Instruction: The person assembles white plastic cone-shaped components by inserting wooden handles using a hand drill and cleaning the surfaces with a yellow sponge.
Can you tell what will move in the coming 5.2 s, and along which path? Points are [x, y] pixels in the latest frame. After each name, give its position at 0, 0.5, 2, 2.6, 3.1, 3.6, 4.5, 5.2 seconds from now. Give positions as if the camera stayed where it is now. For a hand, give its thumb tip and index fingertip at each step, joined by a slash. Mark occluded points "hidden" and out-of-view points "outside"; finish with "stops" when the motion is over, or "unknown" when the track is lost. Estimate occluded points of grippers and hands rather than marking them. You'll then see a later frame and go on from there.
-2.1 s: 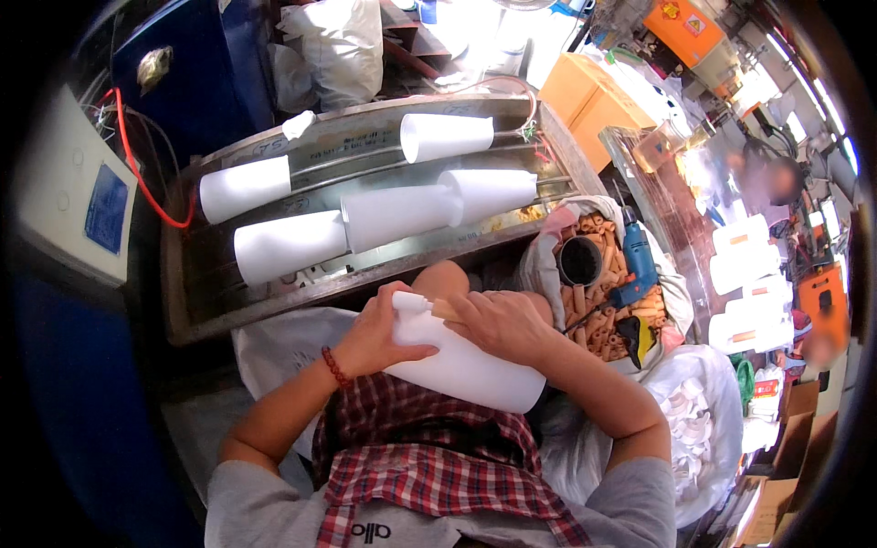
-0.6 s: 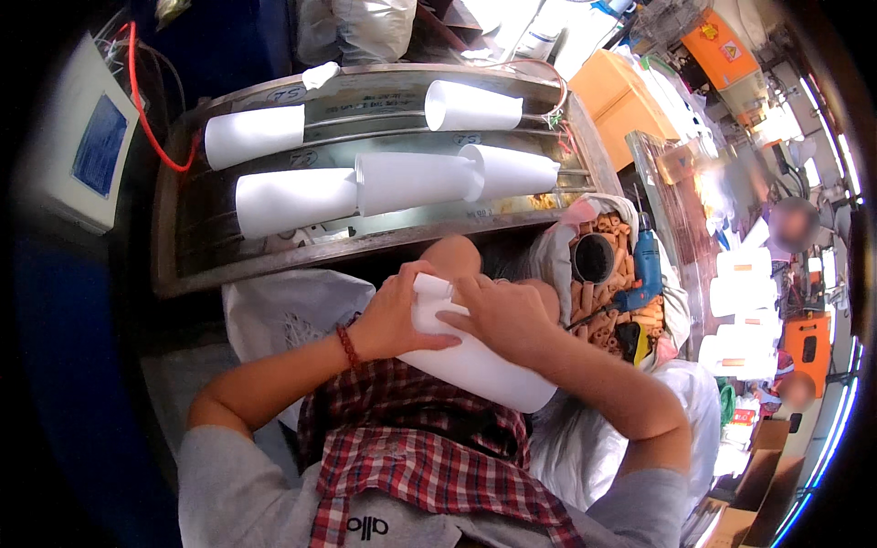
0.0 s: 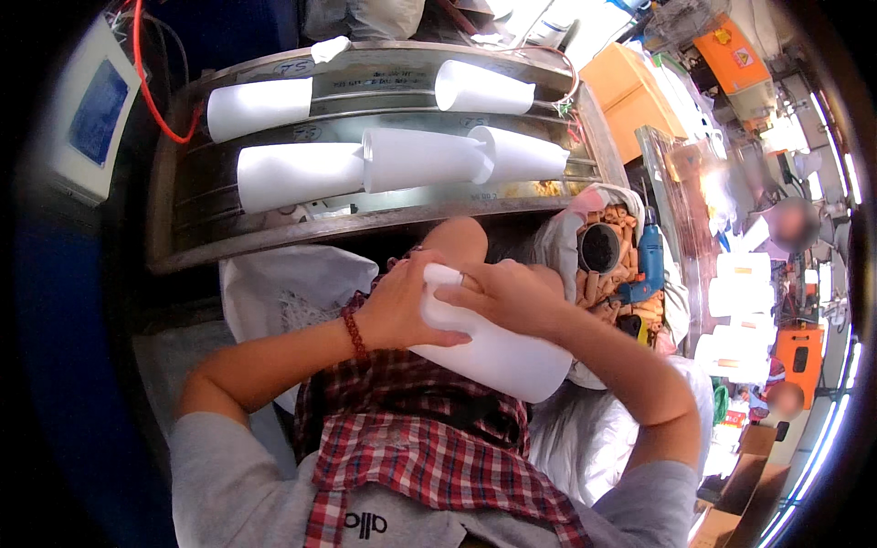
white plastic cone-shaped jug: [491, 351] [495, 357] [501, 360] [492, 359] [500, 366] [495, 362] [477, 329] [476, 323]
wooden handle: [471, 284] [475, 293] [476, 297] [477, 296] [474, 312] [470, 303] [473, 269] [477, 271]
left hand: [458, 337]/[440, 258] [465, 355]/[449, 275] [469, 358]/[451, 275] [466, 349]/[448, 270] [461, 371]/[448, 286] [461, 357]/[448, 276] [465, 259]/[459, 219] [583, 241]/[589, 235]
right hand: [444, 301]/[468, 293] [444, 313]/[457, 295] [447, 311]/[480, 297] [453, 316]/[487, 300] [443, 336]/[462, 328] [444, 324]/[482, 305] [652, 292]/[658, 293] [654, 274]/[641, 268]

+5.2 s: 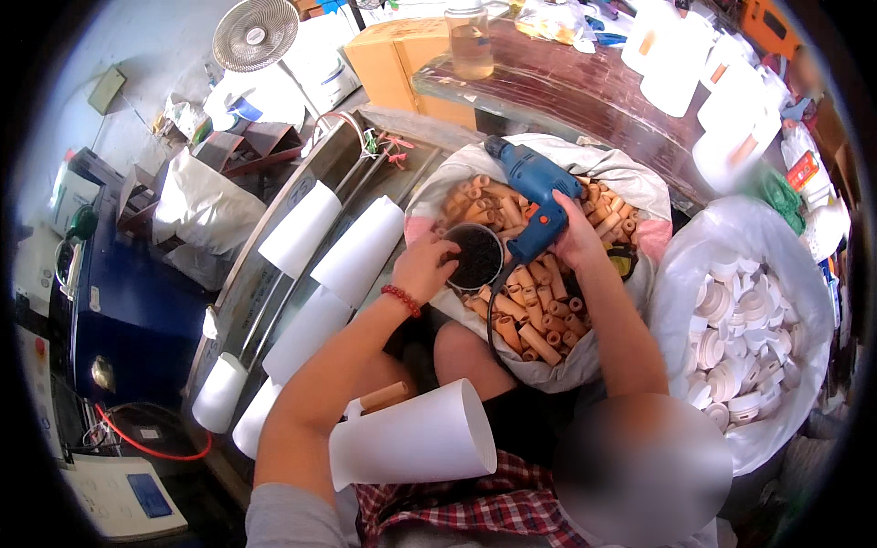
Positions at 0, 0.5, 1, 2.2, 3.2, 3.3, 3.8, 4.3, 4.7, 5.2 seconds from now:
white plastic cone-shaped jug: [414, 438] [414, 438] [414, 438] [414, 438] [429, 460] [407, 458] [374, 449] [381, 454] [392, 456] [399, 491]
wooden handle: [385, 396] [385, 396] [385, 396] [385, 396] [379, 427] [361, 420] [338, 396] [347, 401] [360, 403] [360, 440]
blue electric drill: [537, 181] [542, 180] [556, 202] [529, 325] [532, 319] [534, 321] [527, 344] [528, 348] [516, 353] [511, 377]
small black screw: hidden hidden hidden [377, 320] [378, 324] [382, 334] [373, 383] [380, 390] hidden hidden
left hand: [453, 266]/[454, 252] [480, 257]/[489, 251] [444, 253]/[443, 241] [366, 320]/[368, 317] [384, 441]/[371, 430] [366, 434]/[359, 421] [340, 403]/[338, 398] [352, 411]/[351, 395] [364, 415]/[358, 399] [367, 449]/[359, 432]
right hand: [559, 191]/[550, 194] [556, 191]/[545, 197] [578, 222]/[561, 228] [569, 345]/[552, 339] [577, 335]/[556, 343] [576, 339]/[556, 342] [572, 356]/[552, 350] [574, 357]/[553, 347] [560, 363]/[544, 348] [559, 393]/[541, 374]

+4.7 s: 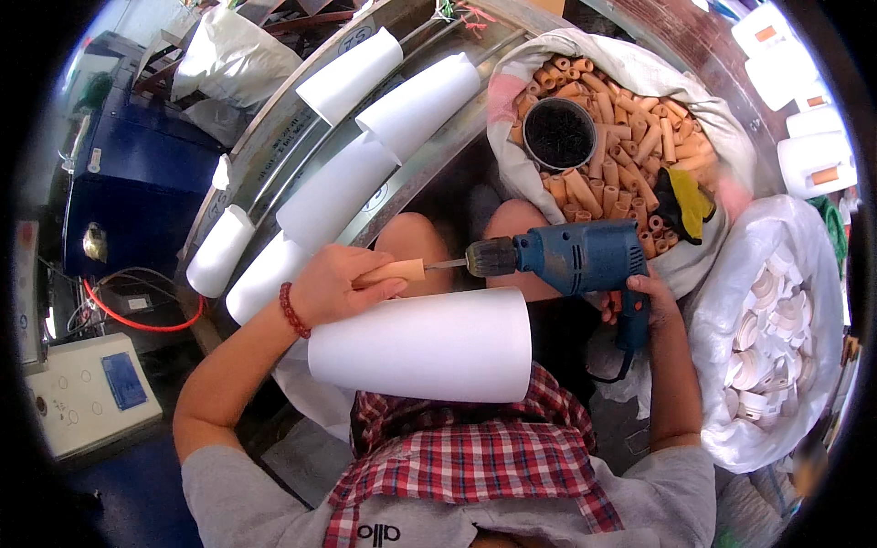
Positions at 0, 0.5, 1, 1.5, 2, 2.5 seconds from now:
white plastic cone-shaped jug: [422, 345] [419, 393] [420, 372] [434, 336] [309, 184] [366, 228]
wooden handle: [395, 273] [385, 322] [350, 327] [343, 312] [337, 300] [332, 289]
blue electric drill: [578, 256] [579, 277] [660, 165] [651, 102] [663, 106] [657, 106]
left hand: [399, 288]/[394, 267] [393, 332]/[386, 309] [378, 344]/[360, 323] [344, 300]/[337, 318] [261, 217]/[293, 204] [311, 257]/[329, 256]
right hand: [632, 281]/[609, 261] [641, 313]/[617, 286] [706, 213]/[678, 201] [662, 116]/[647, 120] [668, 181]/[673, 161] [763, 332]/[781, 314]

